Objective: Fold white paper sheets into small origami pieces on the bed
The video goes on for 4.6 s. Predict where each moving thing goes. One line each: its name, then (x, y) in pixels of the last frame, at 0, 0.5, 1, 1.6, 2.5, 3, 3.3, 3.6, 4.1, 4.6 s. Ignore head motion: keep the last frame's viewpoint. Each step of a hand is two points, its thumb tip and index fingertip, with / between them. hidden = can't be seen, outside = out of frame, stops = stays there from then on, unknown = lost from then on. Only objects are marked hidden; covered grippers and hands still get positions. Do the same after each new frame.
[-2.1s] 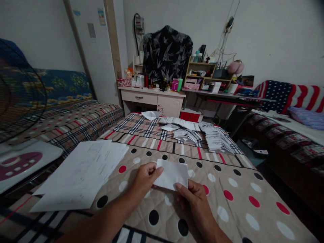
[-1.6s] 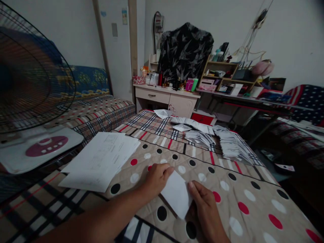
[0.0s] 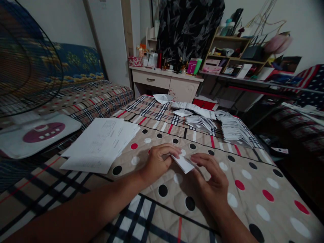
folded white paper sheet: (183, 163) (186, 157) (185, 160) (185, 157) (188, 153) (182, 155) (179, 155) (180, 158) (180, 157) (179, 155)
left hand: (173, 156)/(180, 159) (175, 160)/(182, 160) (179, 174)/(180, 167) (174, 158)/(176, 158) (172, 158)/(181, 138) (176, 167)/(176, 172) (176, 177)/(181, 181) (172, 176)/(182, 177) (175, 173)/(177, 177) (173, 162)/(167, 163)
right hand: (194, 167)/(192, 161) (197, 168)/(191, 167) (199, 168)/(195, 157) (200, 169)/(194, 162) (199, 163)/(195, 166) (204, 166)/(195, 165) (191, 169)/(188, 167) (189, 168)/(190, 168) (190, 170)/(190, 171) (189, 170)/(191, 171)

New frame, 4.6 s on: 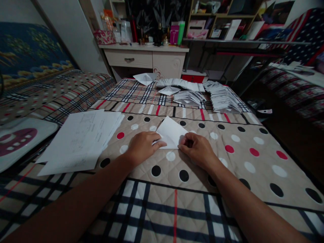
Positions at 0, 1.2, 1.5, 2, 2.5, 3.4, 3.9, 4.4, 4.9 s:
left hand: (165, 143)/(159, 145) (165, 145)/(162, 150) (163, 143)/(155, 151) (162, 141)/(156, 146) (161, 141)/(158, 144) (163, 143)/(164, 143) (163, 141)/(163, 141) (164, 150)/(158, 139) (155, 151)/(159, 136)
right hand: (181, 146)/(183, 147) (181, 146)/(183, 147) (181, 146)/(183, 147) (181, 146)/(183, 147) (181, 146)/(183, 147) (172, 144)/(179, 142) (177, 146)/(181, 143) (177, 145)/(181, 145) (179, 140)/(185, 126)

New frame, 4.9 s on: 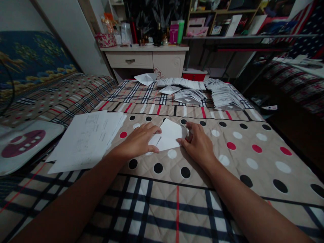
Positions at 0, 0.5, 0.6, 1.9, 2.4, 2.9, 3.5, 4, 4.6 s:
left hand: (157, 149)/(160, 135) (160, 140)/(171, 132) (160, 138)/(168, 133) (158, 136)/(166, 137) (156, 140)/(166, 142) (160, 140)/(164, 143) (163, 141)/(164, 142) (162, 140)/(164, 140) (164, 139)/(165, 139)
right hand: (180, 139)/(186, 124) (187, 137)/(185, 129) (188, 139)/(185, 129) (187, 142)/(177, 141) (180, 153)/(170, 152) (176, 139)/(178, 143) (174, 133)/(177, 135) stops

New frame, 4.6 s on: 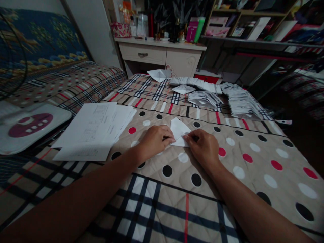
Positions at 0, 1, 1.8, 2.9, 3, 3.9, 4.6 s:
folded white paper sheet: (179, 133) (181, 131) (180, 132) (181, 133) (181, 133) (180, 134) (189, 133)
left hand: (174, 140)/(175, 141) (180, 143)/(180, 140) (172, 142)/(181, 141) (173, 142)/(176, 141) (175, 143)/(174, 141) (178, 117)/(172, 117) (179, 137)/(175, 139)
right hand: (186, 135)/(188, 138) (187, 135)/(188, 138) (186, 136)/(188, 139) (177, 167)/(188, 139) (177, 167)/(188, 139) (177, 166)/(188, 139) (197, 149)/(203, 131)

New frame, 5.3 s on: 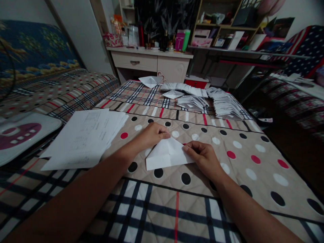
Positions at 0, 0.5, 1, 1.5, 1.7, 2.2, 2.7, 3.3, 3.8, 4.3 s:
folded white paper sheet: (168, 154) (174, 149) (174, 152) (174, 152) (175, 152) (175, 151) (174, 147) stops
left hand: (170, 135)/(169, 140) (171, 141)/(171, 135) (168, 163)/(174, 148) (168, 161)/(174, 150) (167, 160)/(173, 150) (166, 159)/(173, 150) (166, 150)/(173, 149) (167, 150)/(163, 153) (168, 157)/(164, 154) (166, 159)/(165, 155)
right hand: (183, 147)/(184, 153) (187, 145)/(186, 148) (179, 161)/(177, 148) (180, 159)/(177, 149) (180, 158)/(178, 149) (180, 163)/(177, 150) (183, 153)/(179, 152) (182, 153)/(184, 155) (182, 152)/(184, 155) (179, 158)/(182, 154)

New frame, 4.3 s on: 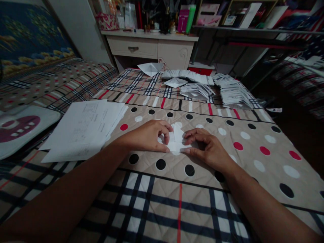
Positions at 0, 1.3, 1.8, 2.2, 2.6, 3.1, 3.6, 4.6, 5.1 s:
left hand: (168, 151)/(167, 146) (157, 143)/(161, 144) (149, 151)/(163, 143) (151, 148)/(162, 141) (153, 147)/(162, 141) (157, 149)/(164, 147) (167, 144)/(174, 140) (166, 140)/(162, 136) (155, 139)/(156, 134)
right hand: (183, 150)/(186, 146) (186, 143)/(187, 145) (186, 142)/(187, 146) (186, 142)/(187, 146) (186, 143)/(187, 146) (184, 147)/(186, 144) (183, 150)/(184, 144) (187, 139)/(189, 139) (195, 139)/(187, 140)

